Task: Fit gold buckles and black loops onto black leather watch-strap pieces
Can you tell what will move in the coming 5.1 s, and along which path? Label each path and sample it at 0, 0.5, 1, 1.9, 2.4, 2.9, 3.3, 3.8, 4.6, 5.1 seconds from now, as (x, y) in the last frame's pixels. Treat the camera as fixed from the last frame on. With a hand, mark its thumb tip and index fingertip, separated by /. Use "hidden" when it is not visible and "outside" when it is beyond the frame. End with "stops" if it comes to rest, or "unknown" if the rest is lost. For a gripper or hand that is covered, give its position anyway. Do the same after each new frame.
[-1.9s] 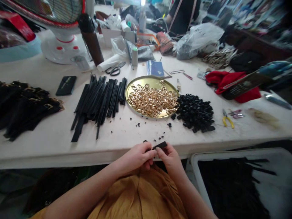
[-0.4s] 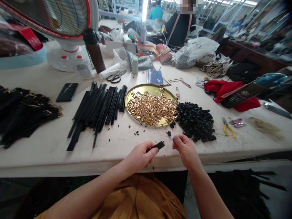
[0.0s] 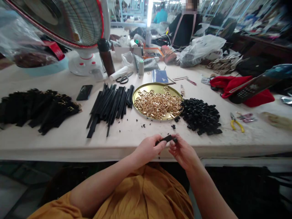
black leather strap: (163, 140) (165, 150) (168, 154) (162, 163) (161, 152) (160, 145) (159, 146) (156, 145) (156, 150) (157, 150)
gold buckle: hidden hidden hidden hidden hidden hidden hidden (158, 146) (160, 150) (168, 147)
small black loop: (175, 141) (181, 153) (175, 152) (170, 162) (168, 150) (166, 144) (164, 145) hidden hidden hidden
left hand: (165, 143)/(164, 148) (172, 154)/(169, 157) (175, 160)/(172, 161) (165, 170)/(164, 170) (162, 156)/(164, 157) (159, 146)/(161, 152) (156, 147)/(156, 153) (154, 148)/(160, 140) (157, 152)/(156, 148) (159, 156)/(158, 153)
right hand: (176, 133)/(172, 136) (184, 158)/(180, 144) (183, 157)/(177, 147) (177, 169)/(171, 161) (168, 153)/(166, 145) (166, 142)/(166, 142) (164, 143)/(165, 143) (163, 141)/(162, 141) (158, 150)/(156, 153) (163, 145)/(166, 146)

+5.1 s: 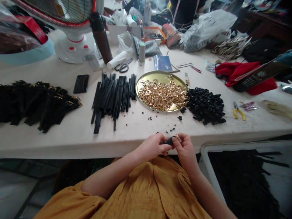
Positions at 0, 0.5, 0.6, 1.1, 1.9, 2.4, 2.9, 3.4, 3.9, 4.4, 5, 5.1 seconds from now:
black leather strap: (167, 142) (168, 145) (169, 145) (161, 127) (152, 123) stops
black leather strap: hidden hidden hidden hidden (131, 121) (158, 133) (158, 135) (155, 134) (147, 130) (161, 126) stops
gold buckle: (177, 139) (179, 144) (178, 145) (174, 135) (168, 123) stops
small black loop: hidden hidden hidden (165, 128) (160, 123) stops
small black loop: hidden hidden hidden hidden hidden hidden hidden hidden hidden (189, 117) (172, 123) (173, 123)
left hand: (172, 148)/(168, 145) (169, 148)/(169, 149) (170, 148)/(170, 150) (161, 126)/(162, 121) (134, 106)/(135, 110) (154, 127)/(153, 126) (154, 126)/(154, 126) (155, 125)/(154, 126) (154, 122)/(154, 120) (162, 128)/(162, 133) stops
right hand: (174, 138)/(176, 138) (171, 143)/(173, 142) (170, 144)/(170, 143) (168, 125)/(166, 124) (172, 123)/(172, 119) (174, 148)/(175, 160) (171, 148)/(174, 160) (161, 154)/(167, 162) (202, 121)/(201, 121) (189, 119)/(189, 118) (174, 122)/(174, 123) (174, 123)/(174, 123)

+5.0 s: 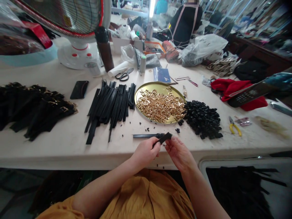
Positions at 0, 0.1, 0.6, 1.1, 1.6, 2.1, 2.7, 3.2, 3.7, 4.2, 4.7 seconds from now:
black leather strap: (161, 141) (161, 142) (162, 143) (162, 144) (163, 148) (164, 145) (165, 143) (169, 141) (172, 141) (179, 135) (179, 134)
small black loop: (171, 137) (171, 138) (168, 140) (166, 143) (164, 148) (166, 144) (167, 142) (172, 139) (174, 140) (182, 134) (181, 133)
left hand: (160, 144)/(161, 148) (159, 145)/(161, 149) (161, 145)/(162, 148) (162, 146)/(161, 151) (163, 150)/(162, 153) (165, 146)/(164, 154) (166, 143)/(164, 149) (168, 142)/(167, 149) (172, 142)/(173, 148) (179, 136)/(181, 141) (180, 135)/(182, 138)
right hand: (173, 137)/(172, 137) (172, 137)/(173, 138) (169, 142)/(168, 139) (168, 142)/(166, 140) (166, 146)/(163, 143) (167, 146)/(165, 143) (168, 140)/(166, 140) (173, 138)/(171, 138) (172, 142)/(171, 138) (181, 137)/(178, 132) (182, 135)/(179, 131)

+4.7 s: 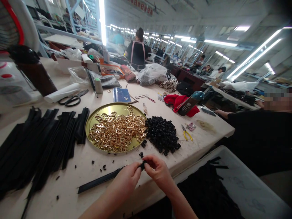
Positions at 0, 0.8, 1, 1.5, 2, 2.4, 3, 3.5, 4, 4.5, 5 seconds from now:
black leather strap: (141, 166) (139, 167) (141, 167) (133, 171) (128, 173) (123, 174) (117, 197) (102, 186) (96, 193) (97, 214) (104, 198)
gold buckle: hidden hidden hidden hidden hidden hidden hidden hidden hidden (120, 170) (115, 191)
small black loop: (144, 164) (142, 163) (143, 164) (146, 144) hidden hidden hidden hidden hidden hidden hidden
small black loop: hidden hidden hidden hidden hidden (141, 140) (125, 189) hidden hidden hidden hidden
left hand: (141, 168)/(146, 170) (139, 170)/(145, 166) (140, 169)/(148, 165) (136, 171)/(141, 174) (129, 175)/(134, 178) (125, 175)/(128, 181) (120, 203)/(126, 202) (105, 190)/(112, 189) (103, 178)/(106, 182) (106, 193)/(111, 193) (113, 200)/(113, 199)
right hand: (145, 165)/(142, 160) (143, 164)/(140, 160) (145, 165)/(141, 160) (151, 144)/(149, 140) (146, 127)/(145, 126) (139, 141)/(143, 140) (127, 187)/(129, 179) (124, 167)/(124, 163) (118, 147)/(119, 147) (119, 170)/(123, 166) (113, 195)/(115, 192)

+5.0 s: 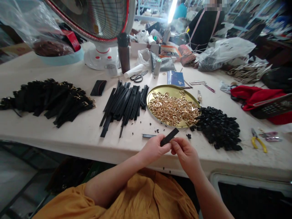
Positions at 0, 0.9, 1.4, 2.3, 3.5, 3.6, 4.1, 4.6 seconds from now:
black leather strap: (164, 141) (159, 150) (161, 155) (169, 151) (171, 154) (171, 154) (172, 154) (174, 154)
gold buckle: (173, 141) (172, 148) (179, 142) (172, 151) (172, 155) (173, 157) (173, 158) hidden
left hand: (172, 145)/(170, 145) (172, 145)/(169, 147) (173, 150)/(174, 152) (171, 155)/(171, 160) (171, 156)/(169, 160) (173, 157)/(169, 160) (171, 157)/(168, 162) (172, 157)/(170, 163)
right hand: (173, 142)/(172, 142) (173, 147)/(173, 145) (182, 142)/(181, 139) (175, 153)/(174, 150) (177, 154)/(175, 157) (176, 154)/(174, 157) stops

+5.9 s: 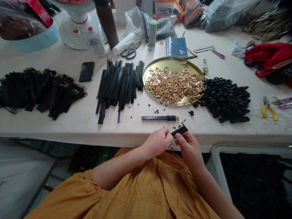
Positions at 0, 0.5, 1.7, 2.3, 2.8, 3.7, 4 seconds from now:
black leather strap: (174, 133) (173, 134) (172, 120) (172, 130) (172, 127) (169, 137) (169, 138)
gold buckle: hidden (171, 133) hidden hidden (171, 127) (182, 134) (185, 135)
left hand: (170, 134)/(170, 141) (173, 136)/(170, 141) (177, 121)/(177, 125) (174, 132)/(173, 137) (172, 130)/(175, 123) (174, 143)/(173, 133) (171, 144)/(171, 134)
right hand: (177, 135)/(177, 136) (176, 135)/(177, 137) (181, 123)/(180, 122) (180, 129)/(181, 127) (178, 128)/(175, 130) (178, 133)/(181, 136) (177, 134)/(176, 131)

